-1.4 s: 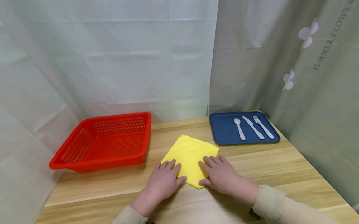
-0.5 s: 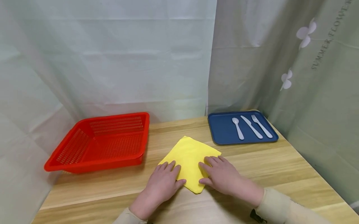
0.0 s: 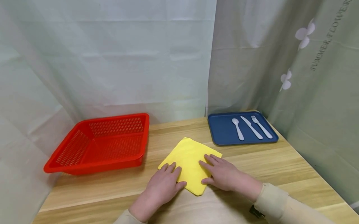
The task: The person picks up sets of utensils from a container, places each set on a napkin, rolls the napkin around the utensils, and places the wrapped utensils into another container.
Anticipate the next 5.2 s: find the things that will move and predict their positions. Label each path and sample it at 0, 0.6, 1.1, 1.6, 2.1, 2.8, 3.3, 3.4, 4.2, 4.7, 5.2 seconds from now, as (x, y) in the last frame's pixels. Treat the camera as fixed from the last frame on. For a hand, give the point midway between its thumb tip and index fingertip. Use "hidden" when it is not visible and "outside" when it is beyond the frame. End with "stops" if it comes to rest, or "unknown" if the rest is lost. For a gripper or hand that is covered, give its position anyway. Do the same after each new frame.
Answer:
right hand: (195, 173) (197, 175) (197, 176) (197, 177) (197, 175) (203, 159) (208, 150) (209, 148) (218, 136) (222, 133) (226, 133)

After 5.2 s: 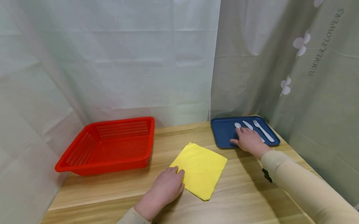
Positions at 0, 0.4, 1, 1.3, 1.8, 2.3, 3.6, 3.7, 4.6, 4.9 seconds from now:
white plastic spoon: (240, 131) (240, 131) (240, 131) (240, 131) (238, 132) (237, 131) (238, 130) (238, 130) (235, 128) (233, 130)
right hand: (229, 135) (230, 136) (234, 136) (236, 136) (234, 135) (233, 135) (237, 133) (237, 132) (233, 132) (230, 133)

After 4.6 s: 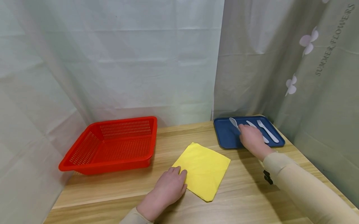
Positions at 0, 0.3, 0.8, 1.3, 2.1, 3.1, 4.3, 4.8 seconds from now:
white plastic spoon: (239, 129) (236, 130) (234, 131) (230, 134) (221, 141) (209, 150) (195, 157) (192, 159)
right hand: (236, 132) (233, 133) (230, 133) (225, 135) (216, 142) (203, 150) (188, 159) (185, 160)

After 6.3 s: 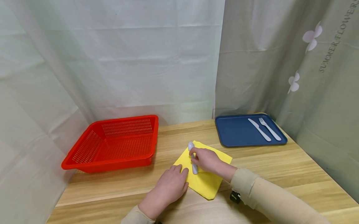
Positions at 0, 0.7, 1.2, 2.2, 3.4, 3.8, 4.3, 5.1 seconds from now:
right hand: (185, 159) (185, 158) (185, 158) (192, 154) (203, 147) (207, 144) (210, 142) (216, 140)

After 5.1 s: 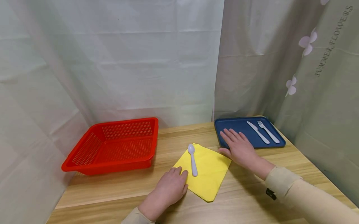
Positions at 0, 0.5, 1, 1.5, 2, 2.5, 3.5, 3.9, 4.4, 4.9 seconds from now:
right hand: (215, 142) (218, 140) (220, 139) (225, 136) (229, 135) (232, 134) (239, 132) (242, 132) (245, 132) (247, 134)

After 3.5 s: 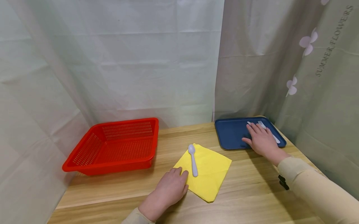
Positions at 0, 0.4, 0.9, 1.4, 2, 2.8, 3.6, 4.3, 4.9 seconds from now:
white plastic knife: (259, 133) (259, 133) (259, 133) (259, 133) (259, 133) (258, 135) (253, 136) (251, 135) (249, 135)
right hand: (240, 132) (243, 132) (246, 133) (248, 135) (251, 137) (254, 141) (253, 140) (252, 140) (249, 139)

